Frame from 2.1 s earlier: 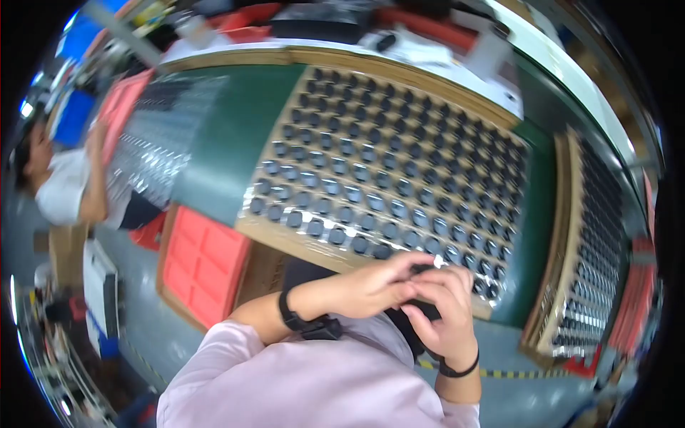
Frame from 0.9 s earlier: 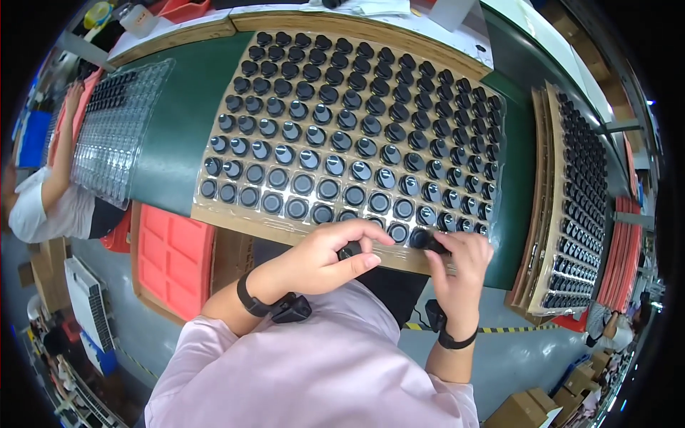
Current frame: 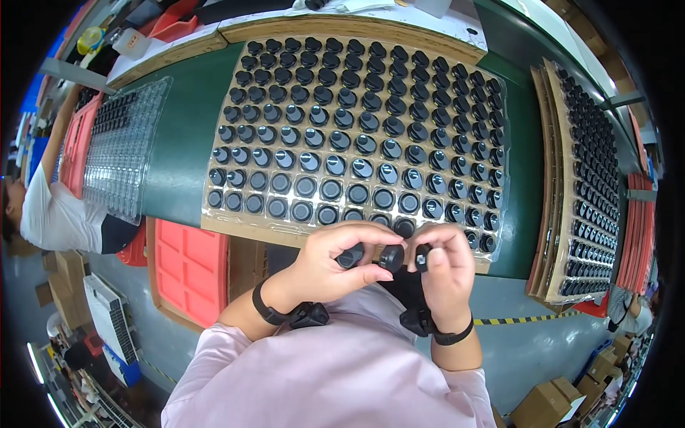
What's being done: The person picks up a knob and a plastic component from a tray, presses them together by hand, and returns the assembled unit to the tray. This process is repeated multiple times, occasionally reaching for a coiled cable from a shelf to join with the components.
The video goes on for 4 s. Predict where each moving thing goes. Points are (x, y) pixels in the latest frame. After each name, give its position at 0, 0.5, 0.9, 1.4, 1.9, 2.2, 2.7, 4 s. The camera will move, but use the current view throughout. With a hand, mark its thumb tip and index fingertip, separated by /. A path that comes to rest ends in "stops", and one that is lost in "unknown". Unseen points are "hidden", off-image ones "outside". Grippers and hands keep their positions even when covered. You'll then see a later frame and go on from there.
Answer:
round black plastic base: (392, 258) (391, 256) (392, 260) (392, 263) (388, 260) (421, 249) (430, 234) hidden
black oval knob: (423, 258) (405, 254) (423, 260) (426, 262) (400, 260) (430, 248) (435, 236) hidden
left hand: (388, 281)/(394, 242) (392, 274)/(397, 237) (393, 279)/(399, 239) (392, 283)/(400, 241) (390, 283)/(395, 236) (377, 273)/(391, 232) (334, 242)/(386, 225) (362, 244)/(369, 212)
right hand: (416, 261)/(418, 244) (396, 268)/(409, 241) (404, 260)/(414, 233) (435, 259)/(428, 230) (389, 277)/(406, 245) (425, 260)/(439, 239) (433, 244)/(439, 227) (417, 216)/(424, 199)

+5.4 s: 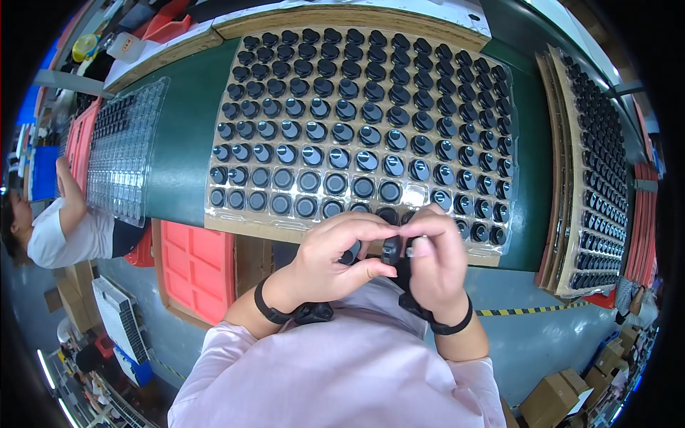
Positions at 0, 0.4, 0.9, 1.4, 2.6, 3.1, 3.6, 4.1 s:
round black plastic base: (390, 250) (392, 253) (390, 247) (388, 241) (415, 196) stops
black oval knob: (410, 249) (405, 246) (400, 249) (399, 242) (416, 193) stops
round black plastic base: (410, 218) (410, 218) (410, 218) (410, 218) (410, 218) (410, 218) (388, 242) (388, 248)
black oval knob: hidden hidden hidden hidden hidden (422, 225) (400, 242) (419, 246)
right hand: (404, 247)/(406, 228) (416, 243)/(418, 225) (428, 241)/(416, 217) (392, 258)/(406, 230) (363, 265)/(361, 247) (418, 237)/(427, 217) (396, 251)/(407, 225) (425, 252)/(431, 220)

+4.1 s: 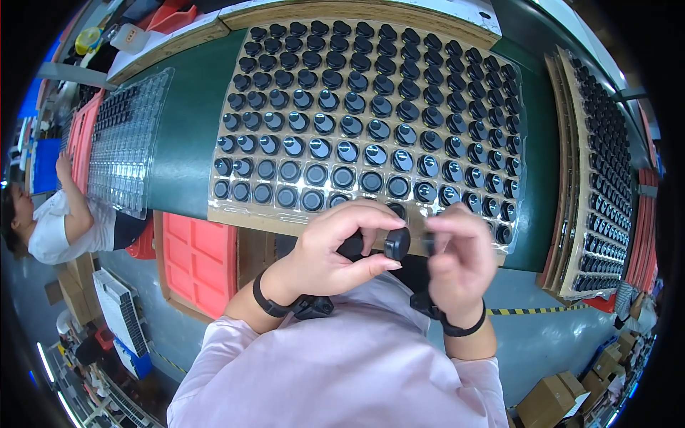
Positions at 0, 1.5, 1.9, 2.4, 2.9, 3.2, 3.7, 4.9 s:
round black plastic base: (397, 244) (392, 246) (428, 225) (419, 217) hidden hidden hidden hidden
black oval knob: (429, 243) (404, 247) (440, 225) (425, 221) hidden hidden hidden hidden
round black plastic base: (397, 186) (397, 186) (397, 186) (397, 186) (397, 186) (397, 186) (389, 204) (383, 246)
black oval knob: hidden hidden hidden hidden hidden (361, 231) (403, 202) (396, 246)
left hand: (390, 264)/(396, 222) (389, 270)/(393, 224) (363, 238)/(381, 204) (323, 220)/(383, 191) (330, 234)/(378, 174) (328, 228)/(367, 177) (349, 225)/(357, 184) (388, 266)/(385, 224)
right hand: (435, 249)/(442, 217) (399, 267)/(414, 230) (432, 239)/(443, 218) (426, 229)/(428, 211) (360, 251)/(356, 227) (367, 244)/(365, 219) (407, 210)/(410, 189) (398, 248)/(405, 217)

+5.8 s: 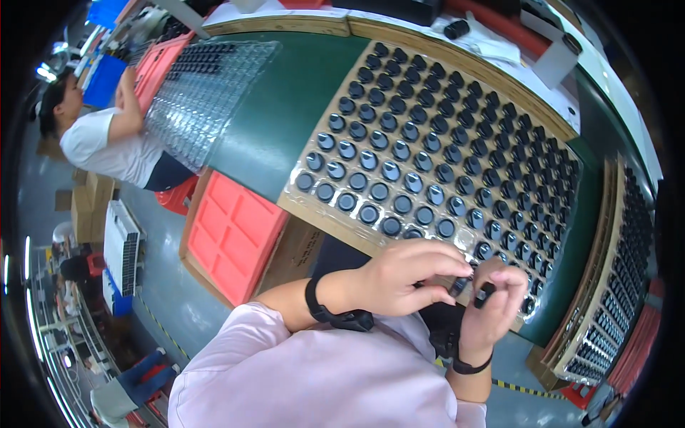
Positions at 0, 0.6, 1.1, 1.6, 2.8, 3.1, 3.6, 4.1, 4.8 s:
round black plastic base: (459, 285) (452, 278) (481, 270) (464, 241) stops
black oval knob: (484, 294) (460, 280) (488, 270) (471, 246) (468, 238) stops
round black plastic base: (462, 260) (462, 260) (462, 260) (462, 260) (462, 260) (462, 260) (447, 281) (445, 277) (452, 286)
black oval knob: hidden hidden hidden hidden (467, 271) (459, 265) (455, 284) (483, 287) (460, 288)
left hand: (451, 303)/(468, 273) (446, 304)/(458, 259) (432, 264)/(447, 231) (404, 231)/(433, 219) (411, 261)/(433, 235) (407, 253)/(431, 234) (433, 298)/(449, 266) (435, 297)/(451, 261) (441, 301)/(460, 270)
right hand: (494, 292)/(488, 275) (447, 294)/(469, 270) (476, 281)/(493, 264) (469, 256)/(479, 244) (453, 285)/(467, 276) (457, 274)/(464, 260) (445, 294)/(463, 275) (501, 283)/(479, 270) (469, 286)/(467, 265)

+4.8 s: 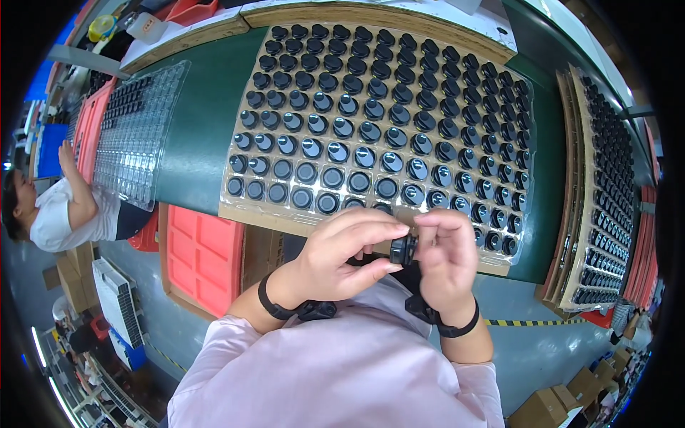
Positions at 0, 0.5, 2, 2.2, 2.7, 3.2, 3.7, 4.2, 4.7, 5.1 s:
round black plastic base: (397, 250) (393, 250) (406, 220) hidden hidden hidden hidden hidden hidden hidden
black oval knob: (410, 249) (426, 250) (413, 222) hidden hidden hidden hidden hidden hidden hidden
round black plastic base: (386, 188) (386, 188) (386, 188) (386, 188) (386, 188) (386, 188) (379, 239) (375, 228) (387, 240) (382, 239)
black oval knob: hidden hidden hidden hidden hidden (391, 191) (381, 236) (426, 220) (401, 240) (411, 238)
left hand: (395, 268)/(401, 231) (390, 268)/(396, 230) (311, 210)/(365, 179) (314, 215)/(366, 174) (311, 250)/(361, 195) (333, 226)/(341, 199) (373, 254)/(380, 215) (375, 254)/(380, 213) (388, 262)/(386, 218) (385, 265)/(383, 220)
right hand: (418, 245)/(411, 222) (436, 245)/(422, 223) (412, 233)/(419, 214) (388, 243)/(392, 223) (344, 260)/(337, 244) (389, 201)/(391, 180) (379, 254)/(382, 232) (446, 216)/(424, 204) (397, 232)/(398, 212) (415, 232)/(408, 217)

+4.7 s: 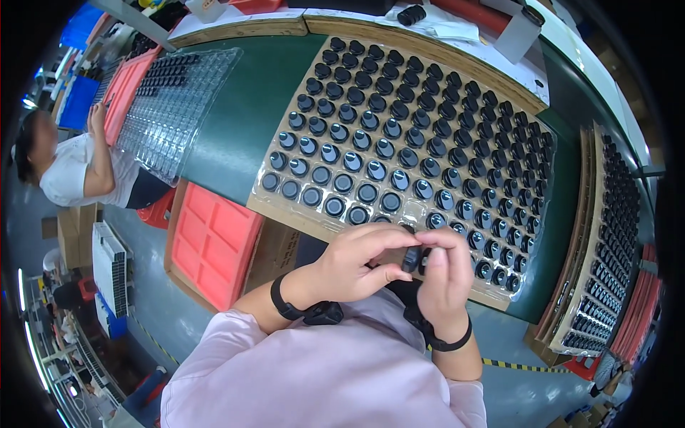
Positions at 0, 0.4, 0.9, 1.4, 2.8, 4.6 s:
round black plastic base: (411, 259) (408, 257) (403, 261) (398, 253) (414, 211) (414, 211)
black oval knob: (426, 260) (436, 259) (416, 262) (408, 253) (415, 209) (415, 209)
round black plastic base: (408, 231) (408, 231) (408, 231) (408, 231) hidden (410, 257)
left hand: (408, 278)/(415, 238) (406, 281)/(411, 239) (402, 286)/(409, 241) (395, 272)/(403, 231) (352, 190)/(402, 212) (401, 273)/(412, 239)
right hand: (423, 253)/(426, 235) (439, 255)/(435, 241) (425, 266)/(427, 241) (403, 264)/(416, 241) (378, 256)/(367, 240) (431, 255)/(432, 241)

